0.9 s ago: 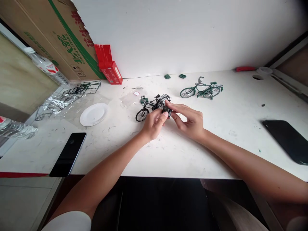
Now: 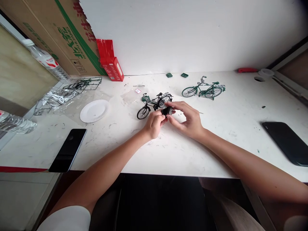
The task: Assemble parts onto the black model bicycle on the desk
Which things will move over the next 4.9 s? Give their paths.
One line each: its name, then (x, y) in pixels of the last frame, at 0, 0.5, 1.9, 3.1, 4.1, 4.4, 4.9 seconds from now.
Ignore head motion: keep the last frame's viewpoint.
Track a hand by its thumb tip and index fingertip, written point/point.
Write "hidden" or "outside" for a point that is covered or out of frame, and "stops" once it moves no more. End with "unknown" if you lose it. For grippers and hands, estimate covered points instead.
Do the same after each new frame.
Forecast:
left hand: (166, 113)/(167, 120) (168, 106)/(171, 114) (171, 112)/(173, 101) (173, 113)/(171, 105) (170, 113)/(169, 110) (168, 112)/(167, 110) (172, 114)/(170, 112)
right hand: (167, 117)/(165, 104) (171, 114)/(172, 97) (172, 115)/(169, 100) (169, 117)/(176, 98) (171, 114)/(172, 108) (168, 113)/(169, 110) (173, 116)/(173, 111)

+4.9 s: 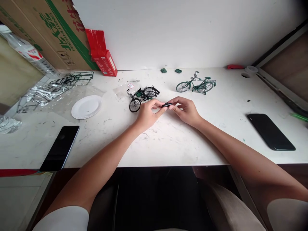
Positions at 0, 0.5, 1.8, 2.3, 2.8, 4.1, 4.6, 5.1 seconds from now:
black model bicycle: (143, 96) (143, 96) (143, 96) (143, 96) (143, 97) (157, 98) (163, 103) (165, 104)
left hand: (167, 108)/(165, 107) (170, 111)/(167, 111) (172, 112)/(166, 115) (172, 112)/(169, 112) (132, 91)/(128, 99) (152, 97)/(148, 93) (161, 105)/(158, 100) (164, 109)/(160, 103)
right hand: (168, 109)/(168, 105) (170, 112)/(173, 108) (170, 112)/(173, 110) (171, 109)/(175, 110) (169, 110)/(174, 108) (170, 109)/(174, 105) (169, 110)/(172, 103) (170, 110)/(175, 104)

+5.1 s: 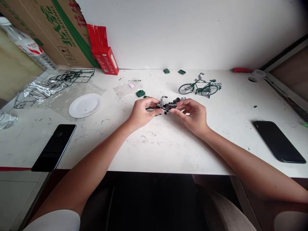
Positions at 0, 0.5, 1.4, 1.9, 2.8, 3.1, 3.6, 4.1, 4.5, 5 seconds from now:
black model bicycle: (166, 106) (166, 107) (162, 103) (162, 103) (160, 102) (161, 103) (160, 102) (161, 102) stops
small black model bicycle bag: (170, 107) (170, 107) (163, 103) (163, 103) (160, 101) (161, 101) (160, 101) (162, 100) stops
left hand: (165, 111)/(160, 105) (165, 111)/(161, 106) (157, 103)/(155, 99) (157, 102)/(154, 98) (153, 99)/(152, 95) (154, 99)/(152, 96) (153, 99)/(152, 97) (155, 100)/(153, 97) (157, 102)/(154, 99) (155, 102)/(156, 99)
right hand: (171, 113)/(177, 107) (171, 110)/(176, 110) (178, 108)/(182, 105) (172, 109)/(175, 108) (173, 106)/(178, 107) (174, 107)/(177, 108) (173, 107)/(178, 109) (174, 106)/(179, 101) (174, 106)/(181, 99) (174, 109)/(179, 101)

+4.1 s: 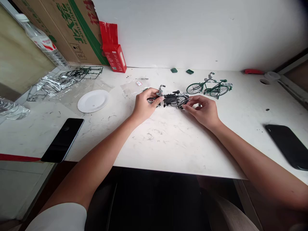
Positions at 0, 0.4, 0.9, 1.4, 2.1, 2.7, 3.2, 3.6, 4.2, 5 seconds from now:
left hand: (163, 98)/(160, 95) (164, 100)/(162, 97) (163, 100)/(163, 97) (161, 100)/(164, 97) (158, 101)/(162, 95) (159, 104)/(162, 97) (165, 100)/(163, 100) (163, 99)/(162, 100) stops
right hand: (181, 105)/(187, 100) (181, 105)/(188, 99) (181, 108)/(187, 101) (181, 108)/(187, 102) (181, 109)/(188, 107) (185, 110)/(187, 98) (181, 108)/(188, 98) (182, 108)/(187, 101) (179, 111)/(185, 97) (225, 80)/(204, 86)

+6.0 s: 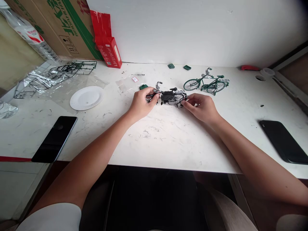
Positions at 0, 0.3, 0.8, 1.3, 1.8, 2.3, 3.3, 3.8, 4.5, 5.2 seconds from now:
right hand: (180, 101)/(186, 104) (179, 101)/(186, 106) (179, 102)/(186, 107) (181, 99)/(186, 101) (181, 100)/(188, 95) (180, 101)/(188, 98) (181, 102)/(186, 98) (180, 103)/(183, 97) (181, 103)/(183, 100) (180, 102)/(184, 102)

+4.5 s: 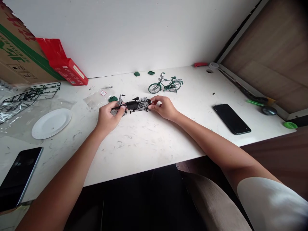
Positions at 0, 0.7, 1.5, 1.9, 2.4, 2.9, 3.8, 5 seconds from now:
right hand: (147, 106)/(150, 103) (145, 107)/(151, 105) (145, 107)/(150, 102) (146, 106)/(151, 103) (146, 107)/(152, 105) (145, 110)/(152, 107) (147, 110)/(152, 110) (146, 112)/(147, 95)

